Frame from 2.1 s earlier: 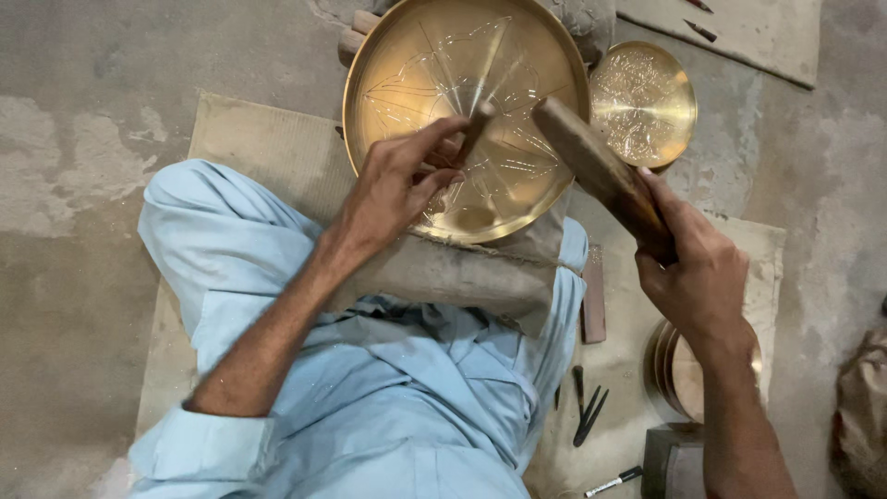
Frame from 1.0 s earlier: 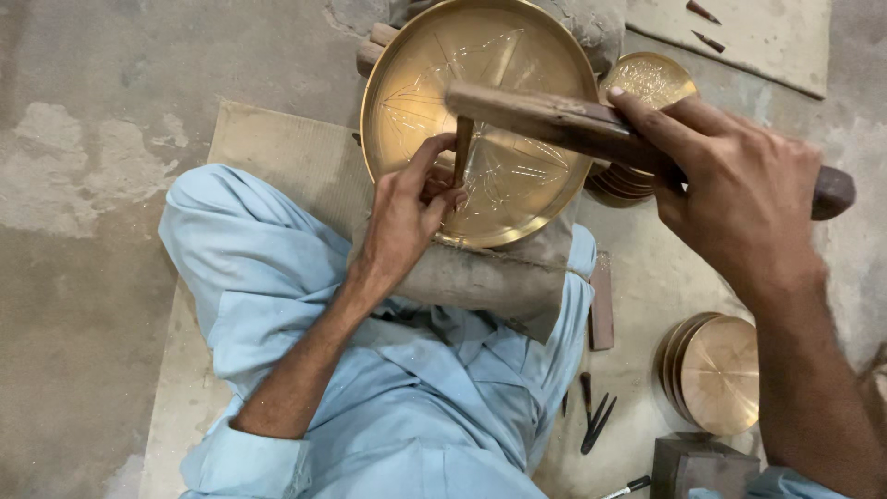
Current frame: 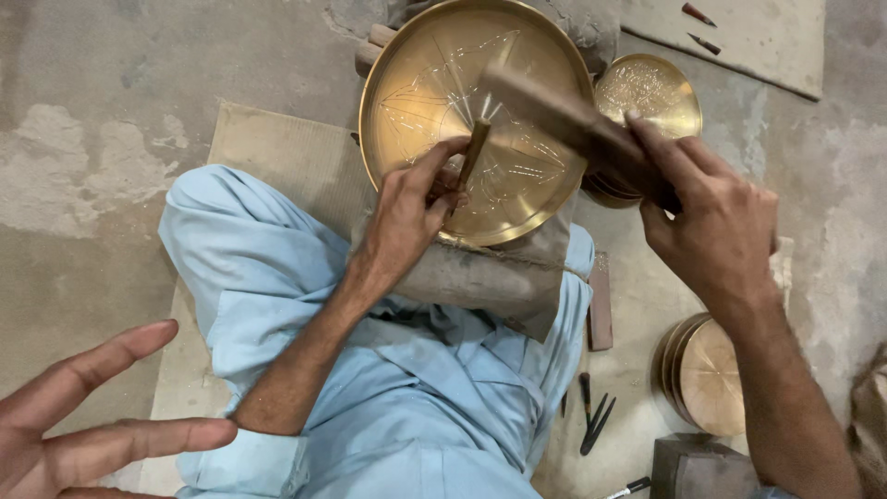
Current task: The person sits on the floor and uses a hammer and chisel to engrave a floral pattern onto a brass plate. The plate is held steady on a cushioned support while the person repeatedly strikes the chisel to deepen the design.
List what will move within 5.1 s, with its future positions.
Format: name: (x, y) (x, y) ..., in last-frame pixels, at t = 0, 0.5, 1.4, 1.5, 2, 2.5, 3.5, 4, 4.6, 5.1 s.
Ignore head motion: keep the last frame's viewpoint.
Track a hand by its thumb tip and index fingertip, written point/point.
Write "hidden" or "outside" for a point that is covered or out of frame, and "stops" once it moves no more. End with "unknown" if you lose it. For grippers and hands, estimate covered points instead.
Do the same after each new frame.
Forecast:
long wooden mallet stick: (624, 155) (631, 183) (638, 142) (622, 98) (596, 77) (542, 92) (618, 146) (605, 119) (623, 165) (614, 165)
slim engraving chisel: (470, 161) (455, 154) (452, 155) (450, 154) (437, 158) (414, 175) (461, 161) stops
left hand: (459, 192)/(469, 138) (455, 186)/(458, 135) (453, 187)/(451, 137) (453, 188)/(445, 137) (450, 190)/(428, 139) (442, 196)/(387, 147) (462, 197)/(458, 140) stops
right hand: (644, 196)/(633, 126) (657, 223)/(636, 147) (649, 173)/(634, 98) (638, 170)/(632, 82) (627, 137)/(599, 57) (575, 123)/(521, 58) (638, 186)/(612, 105) (641, 185)/(634, 105) (630, 188)/(627, 110) (629, 195)/(618, 115)

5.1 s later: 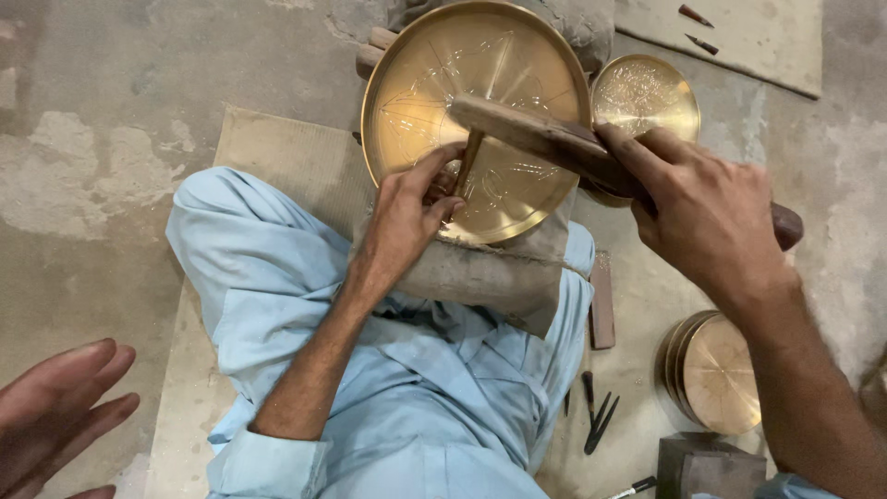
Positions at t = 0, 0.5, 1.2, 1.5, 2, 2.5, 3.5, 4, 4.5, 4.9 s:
long wooden mallet stick: (617, 166) (619, 152) (610, 113) (623, 122) (634, 130) (632, 157) (634, 107) (622, 103) (607, 85) (624, 125)
slim engraving chisel: (467, 164) (452, 159) (442, 161) (437, 167) (450, 165) (473, 161) (474, 161) (467, 158) (458, 160) (438, 166)
left hand: (460, 203)/(461, 147) (460, 190)/(443, 140) (457, 189)/(433, 143) (456, 189)/(425, 150) (465, 194)/(443, 148) (463, 195)/(470, 141) (464, 194)/(470, 138) (467, 194)/(462, 145) (464, 192)/(451, 145) (462, 195)/(428, 153)
right hand: (632, 196)/(620, 117) (633, 182)/(610, 117) (624, 145)/(594, 58) (613, 138)/(564, 78) (623, 150)/(581, 80) (644, 186)/(625, 118) (657, 177)/(661, 98) (645, 171)/(633, 89) (653, 152)/(627, 67) (630, 144)/(578, 87)

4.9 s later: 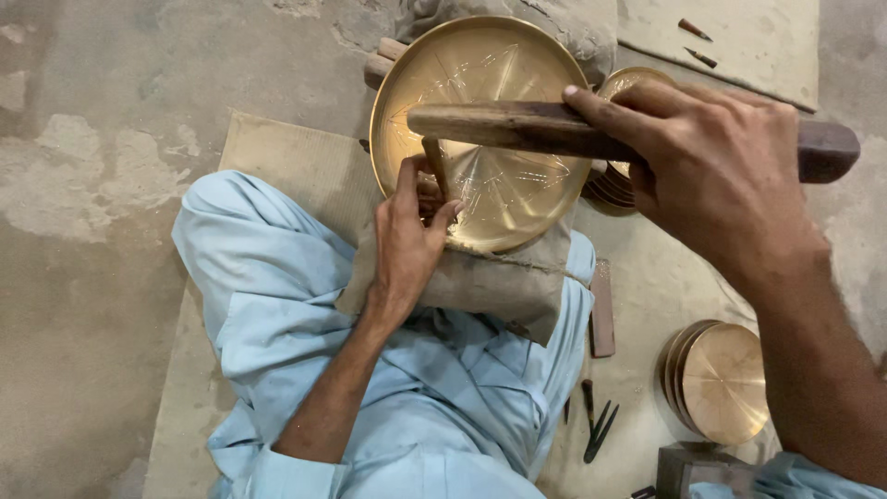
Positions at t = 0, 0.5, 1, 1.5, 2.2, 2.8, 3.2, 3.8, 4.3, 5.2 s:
long wooden mallet stick: (624, 134) (624, 125) (629, 122) (599, 102) (641, 123) (611, 114) (659, 148) (652, 151) (673, 143) (612, 85)
slim engraving chisel: (441, 173) (458, 151) (466, 144) (449, 154) (435, 170) (464, 155) (481, 149) (471, 148) (474, 147) (466, 153)
left hand: (464, 202)/(431, 160) (466, 178)/(449, 133) (477, 179)/(463, 122) (468, 177)/(446, 137) (462, 185)/(422, 153) (476, 184)/(463, 137) (474, 183)/(474, 131) (476, 180)/(468, 129) (476, 182)/(468, 129) (471, 182)/(459, 135)
right hand: (629, 153)/(580, 97) (650, 165)/(626, 86) (656, 163)/(633, 87) (631, 137)/(600, 64) (594, 128)/(536, 83) (662, 159)/(624, 79) (676, 177)/(648, 105) (682, 186)/(656, 121) (689, 166)/(671, 87) (660, 147)/(634, 71)

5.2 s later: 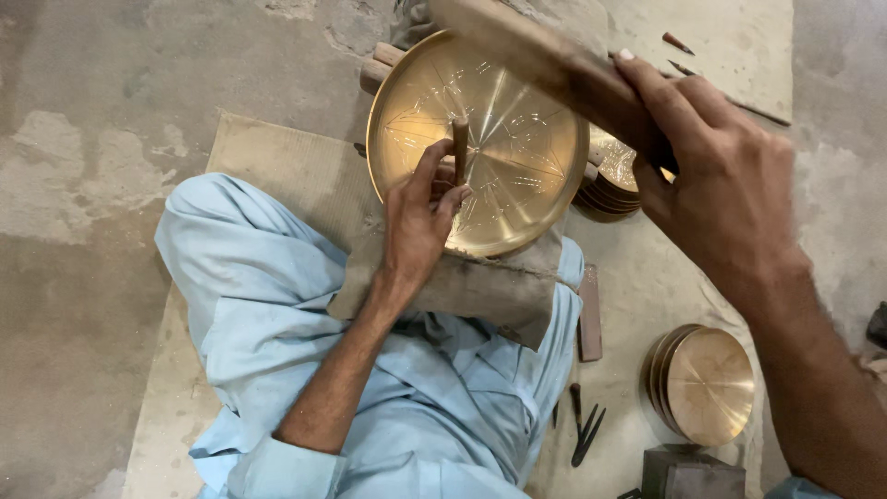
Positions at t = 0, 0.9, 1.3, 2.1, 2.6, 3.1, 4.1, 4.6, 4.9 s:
long wooden mallet stick: (603, 94) (628, 152) (776, 184) (641, 287) (640, 280) (630, 277) (629, 274) (643, 249) (713, 237)
slim engraving chisel: (460, 158) (434, 174) (273, 156) (346, 132) (412, 131) (435, 133) (418, 127) (507, 154) (521, 158)
left hand: (465, 187)/(453, 140) (456, 189)/(431, 172) (319, 166)/(268, 136) (373, 131)/(335, 97) (431, 161)/(395, 91) (452, 169)/(428, 95) (436, 165)/(410, 96) (501, 192)/(510, 122) (505, 186)/(529, 137)
right hand: (649, 155)/(624, 81) (622, 175)/(568, 119) (643, 239)/(665, 237) (562, 286)/(575, 293) (557, 282)/(570, 291) (552, 281)/(564, 289) (551, 283)/(561, 288) (581, 273)/(586, 276) (620, 275)/(636, 270)

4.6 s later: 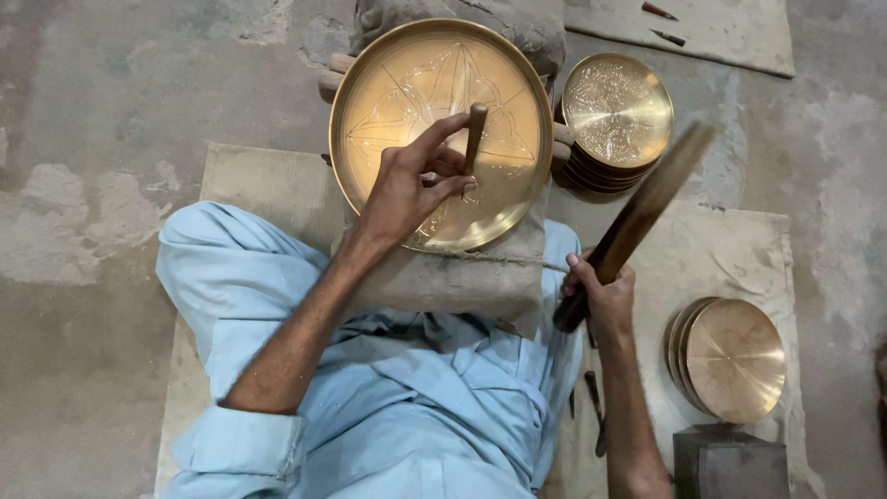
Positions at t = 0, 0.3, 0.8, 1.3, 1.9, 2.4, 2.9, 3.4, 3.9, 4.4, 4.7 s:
long wooden mallet stick: (633, 226) (698, 204) (629, 155) (642, 122) (610, 143) (622, 131) (631, 112) (655, 115) (646, 113) (608, 174) (616, 177)
slim engraving chisel: (473, 147) (487, 149) (497, 153) (495, 153) (494, 151) (485, 150) (479, 151) (480, 155) (482, 158) (484, 150) (503, 158)
left hand: (473, 185)/(470, 116) (476, 179)/(492, 127) (474, 180)/(501, 132) (474, 181)/(500, 135) (476, 184)/(494, 135) (470, 182)/(483, 131) (468, 185)/(479, 136) (467, 187)/(479, 138) (468, 191)/(480, 144) (475, 186)/(487, 137) (479, 188)/(504, 141)
right hand: (574, 258)/(580, 260) (609, 255)/(626, 248) (611, 226)/(647, 195) (615, 204)/(650, 164) (624, 196)/(648, 154) (632, 194)/(654, 153) (634, 191)/(652, 149) (624, 189)/(641, 148) (621, 196)/(644, 154) (625, 233)/(645, 201) (633, 239)/(643, 181)

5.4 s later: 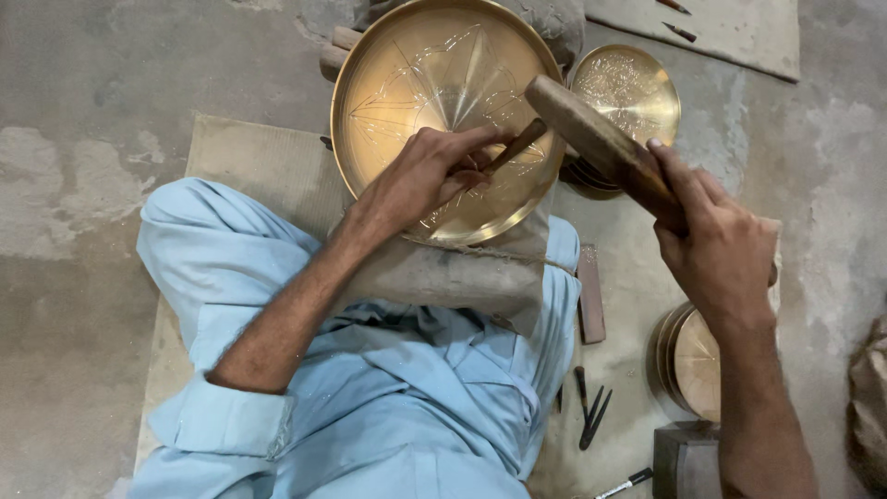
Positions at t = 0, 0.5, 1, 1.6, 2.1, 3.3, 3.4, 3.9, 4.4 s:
long wooden mallet stick: (631, 169) (646, 165) (641, 157) (655, 123) (621, 182) (628, 197) (649, 187) (637, 167) (643, 135)
slim engraving chisel: (510, 150) (502, 143) (494, 143) (498, 149) (505, 163) (521, 162) (523, 163) (512, 152) (503, 153)
left hand: (485, 181)/(512, 131) (483, 174)/(501, 122) (476, 178)/(493, 125) (480, 185)/(498, 135) (479, 193)/(507, 145) (492, 185)/(527, 146) (491, 187)/(529, 149) (490, 185)/(518, 136) (487, 186)/(507, 136)
right hand: (654, 224)/(665, 149) (657, 213)/(656, 130) (649, 200)/(648, 119) (637, 211)/(655, 130) (632, 236)/(652, 171) (605, 258)/(623, 235) (617, 250)/(652, 220) (653, 221)/(672, 164) (643, 209)/(673, 145)

